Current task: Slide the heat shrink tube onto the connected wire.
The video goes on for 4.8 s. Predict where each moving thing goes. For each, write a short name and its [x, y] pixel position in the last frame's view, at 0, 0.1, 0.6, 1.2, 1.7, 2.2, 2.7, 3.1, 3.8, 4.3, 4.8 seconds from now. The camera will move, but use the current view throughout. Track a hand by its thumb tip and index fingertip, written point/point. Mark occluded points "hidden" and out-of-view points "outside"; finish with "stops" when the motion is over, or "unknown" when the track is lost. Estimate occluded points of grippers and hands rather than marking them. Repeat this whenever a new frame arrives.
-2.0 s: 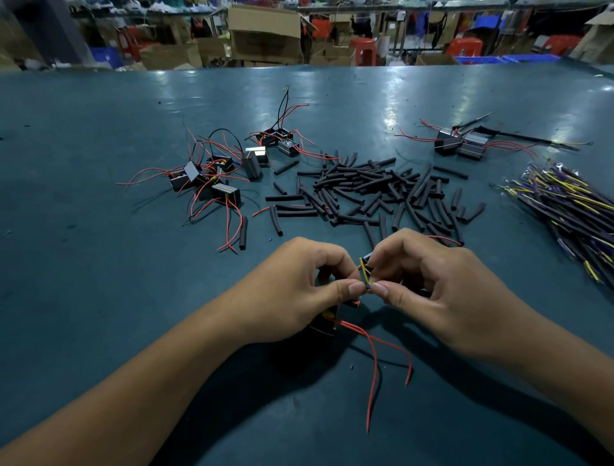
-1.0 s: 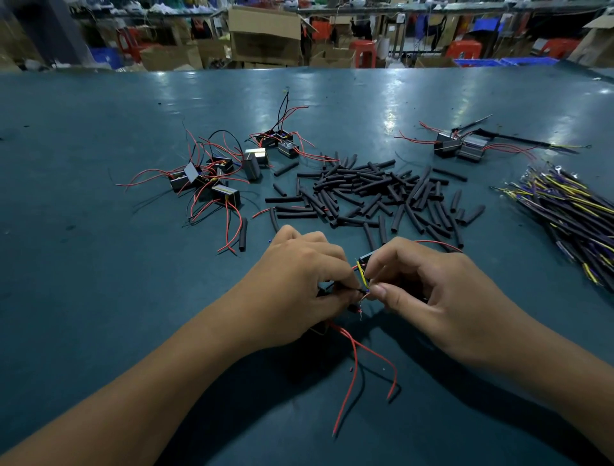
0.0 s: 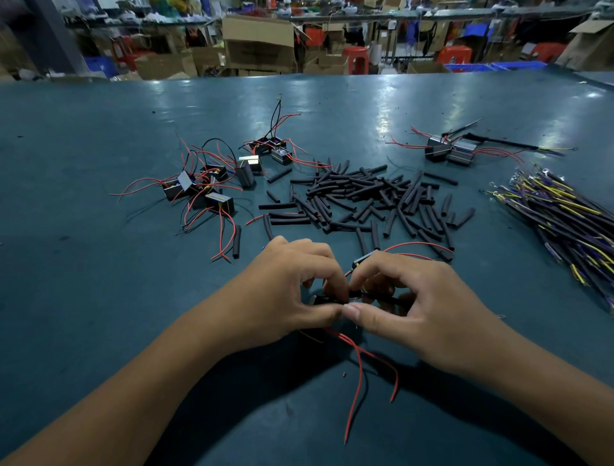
black modules with red leads and sleeved yellow-purple cable: [343, 302] [342, 303] [340, 302] [342, 309] [346, 300] [354, 293] [356, 288] stops
black heat shrink tube: [328, 300] [327, 301] [324, 300] [325, 305] [332, 292] hidden hidden hidden hidden [359, 281] [349, 288]
left hand: [353, 315]/[345, 308] [354, 315]/[346, 307] [347, 315]/[345, 309] [348, 326]/[348, 314] [351, 302]/[352, 299] [360, 308]/[356, 294] [360, 291]/[353, 281] [360, 285]/[360, 279] [358, 284]/[368, 274] [364, 287]/[359, 277] [360, 291]/[362, 280]
right hand: [345, 311]/[352, 295] [349, 307]/[355, 296] [354, 315]/[345, 299] [351, 316]/[357, 313] [358, 299]/[362, 300] [360, 288]/[366, 295] [368, 284]/[372, 292] [369, 282]/[374, 289] [374, 282]/[377, 287] [379, 283]/[381, 287] [373, 284]/[373, 284]

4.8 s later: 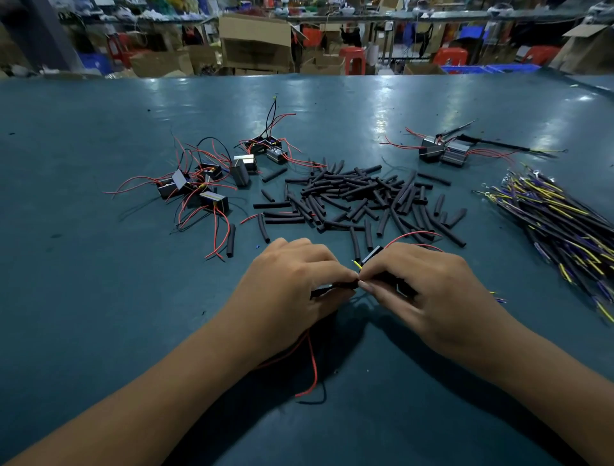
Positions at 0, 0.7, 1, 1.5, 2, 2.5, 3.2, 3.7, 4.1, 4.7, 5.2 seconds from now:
black modules with red leads and sleeved yellow-purple cable: [349, 284] [356, 282] [358, 282] [360, 280] [360, 278] [355, 283] [351, 292] [346, 286] [347, 287] [343, 284] [336, 253]
black heat shrink tube: [341, 285] [346, 283] [349, 284] [350, 282] [354, 279] [355, 285] [349, 298] [343, 289] [343, 291] [337, 287] hidden
left hand: [352, 289]/[354, 278] [350, 283]/[351, 275] [354, 282]/[351, 276] [346, 283]/[349, 278] [359, 279]/[352, 275] [348, 282]/[351, 280] [353, 290]/[354, 289] [354, 301]/[351, 275] [353, 300]/[348, 288] [349, 298]/[340, 287] [326, 253]/[319, 259]
right hand: [364, 282]/[364, 281] [368, 282]/[363, 265] [365, 282]/[368, 268] [369, 277]/[370, 267] [365, 278]/[373, 270] [372, 278]/[366, 269] [368, 288]/[362, 279] [367, 284]/[362, 275] [368, 286]/[361, 275] [365, 288]/[355, 277] [403, 236]/[389, 230]

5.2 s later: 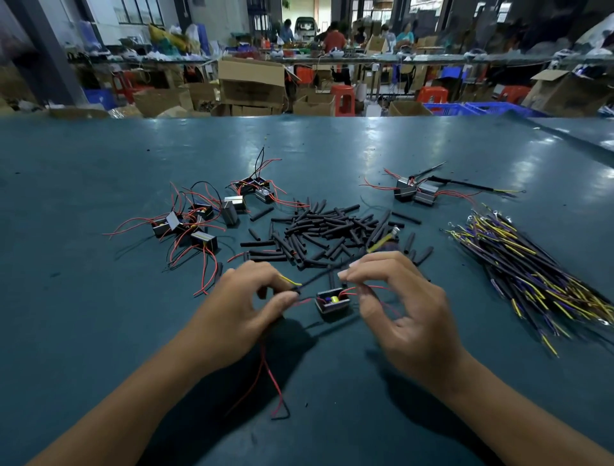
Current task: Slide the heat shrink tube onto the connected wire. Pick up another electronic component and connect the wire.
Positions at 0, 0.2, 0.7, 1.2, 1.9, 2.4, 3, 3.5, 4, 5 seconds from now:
black modules with red leads and sleeved yellow-purple cable: [305, 296] [298, 274] [404, 157] [436, 122] [401, 180] stops
pair of black modules with red, black and blue wires: [208, 212] [208, 212] hidden hidden hidden [237, 200] [220, 215] [211, 181] [341, 150] [337, 275]
left hand: [297, 296]/[292, 301] [297, 252]/[292, 259] [415, 125]/[410, 136] [430, 87]/[431, 98] [350, 140]/[350, 143] [245, 181]/[240, 184] [227, 225]/[226, 210] [221, 137]/[215, 131] [234, 65]/[242, 67] [261, 302]/[262, 272]
right hand: [361, 282]/[350, 276] [357, 281]/[349, 279] [365, 261]/[369, 269] [361, 256]/[363, 265] [357, 263]/[362, 270] [352, 266]/[358, 278] [353, 267]/[355, 278] [359, 266]/[360, 275] [370, 255]/[373, 251] [373, 298]/[358, 262]

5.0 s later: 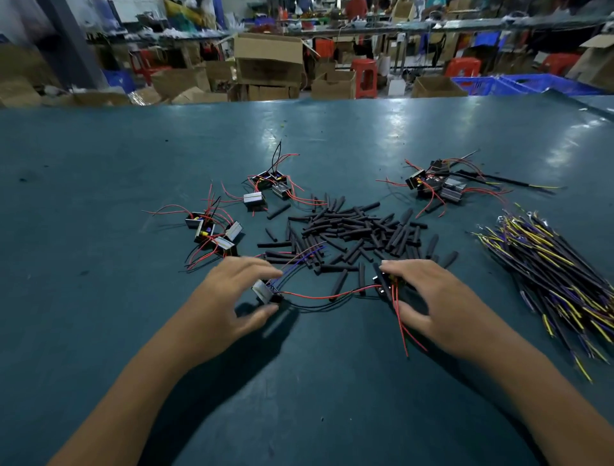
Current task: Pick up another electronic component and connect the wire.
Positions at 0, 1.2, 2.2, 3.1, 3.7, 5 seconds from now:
pair of black modules with red, black and blue wires: [360, 288] [354, 335] [355, 327] [351, 328] [368, 329] [362, 323]
left hand: [281, 310]/[282, 278] [329, 337]/[312, 333] [350, 309]/[349, 306] [340, 294]/[348, 307] [346, 300]/[351, 306] [349, 304]/[348, 300]
right hand: [396, 306]/[381, 268] [362, 349]/[357, 328] [363, 342]/[353, 317] [364, 340]/[353, 318] [381, 304]/[382, 304] [375, 279]/[371, 279]

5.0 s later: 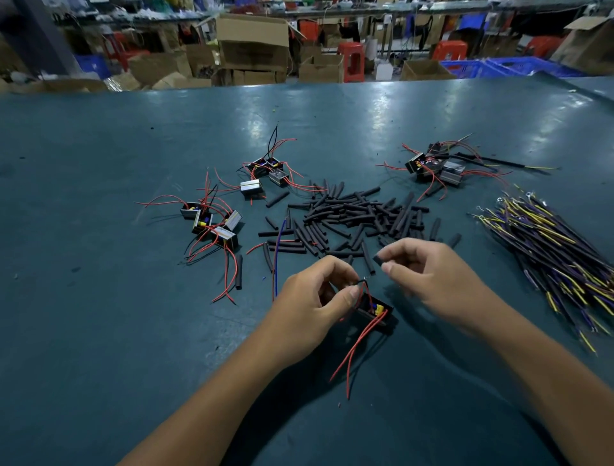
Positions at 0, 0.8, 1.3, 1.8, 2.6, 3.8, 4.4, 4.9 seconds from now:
left hand: [359, 290]/[358, 286] [345, 287]/[358, 284] [346, 288]/[362, 286] [363, 288]/[364, 288] [365, 293]/[368, 291] [367, 302]/[367, 297] [343, 279]/[347, 271] [354, 307]/[352, 309]
right hand: [381, 264]/[378, 263] [363, 291]/[369, 294] [366, 294]/[375, 298] [384, 265]/[380, 265] [376, 265]/[374, 271] [368, 288]/[367, 286] [364, 299]/[367, 298] [368, 295]/[372, 293]

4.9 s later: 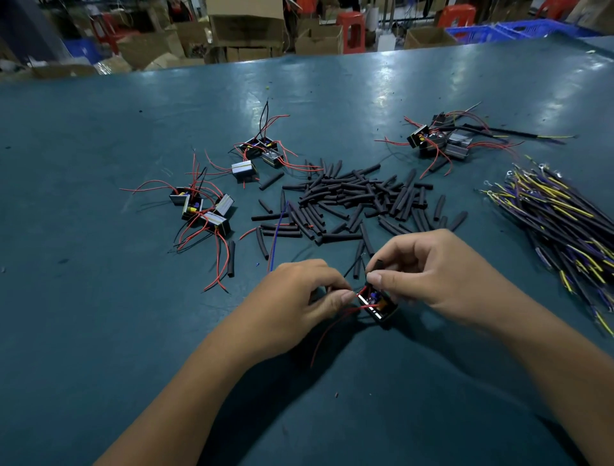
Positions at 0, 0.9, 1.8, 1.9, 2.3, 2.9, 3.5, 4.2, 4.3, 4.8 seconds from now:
pair of black modules with red, black and blue wires: [373, 302] [371, 312] [369, 310] [369, 310] [367, 316] [365, 322] [362, 325] [360, 327] stops
left hand: [352, 293]/[351, 295] [363, 298]/[359, 294] [372, 288]/[369, 290] [371, 287]/[370, 291] [373, 290]/[371, 294] [371, 292]/[371, 297] [376, 288]/[372, 298] [376, 289]/[374, 299] stops
right hand: [368, 280]/[372, 278] [361, 291]/[368, 286] [384, 284]/[387, 281] [385, 279]/[388, 275] [385, 277]/[372, 269] [384, 282]/[385, 279] [384, 282]/[386, 281] [385, 285]/[384, 274] [381, 289]/[376, 279] [383, 288]/[381, 283]

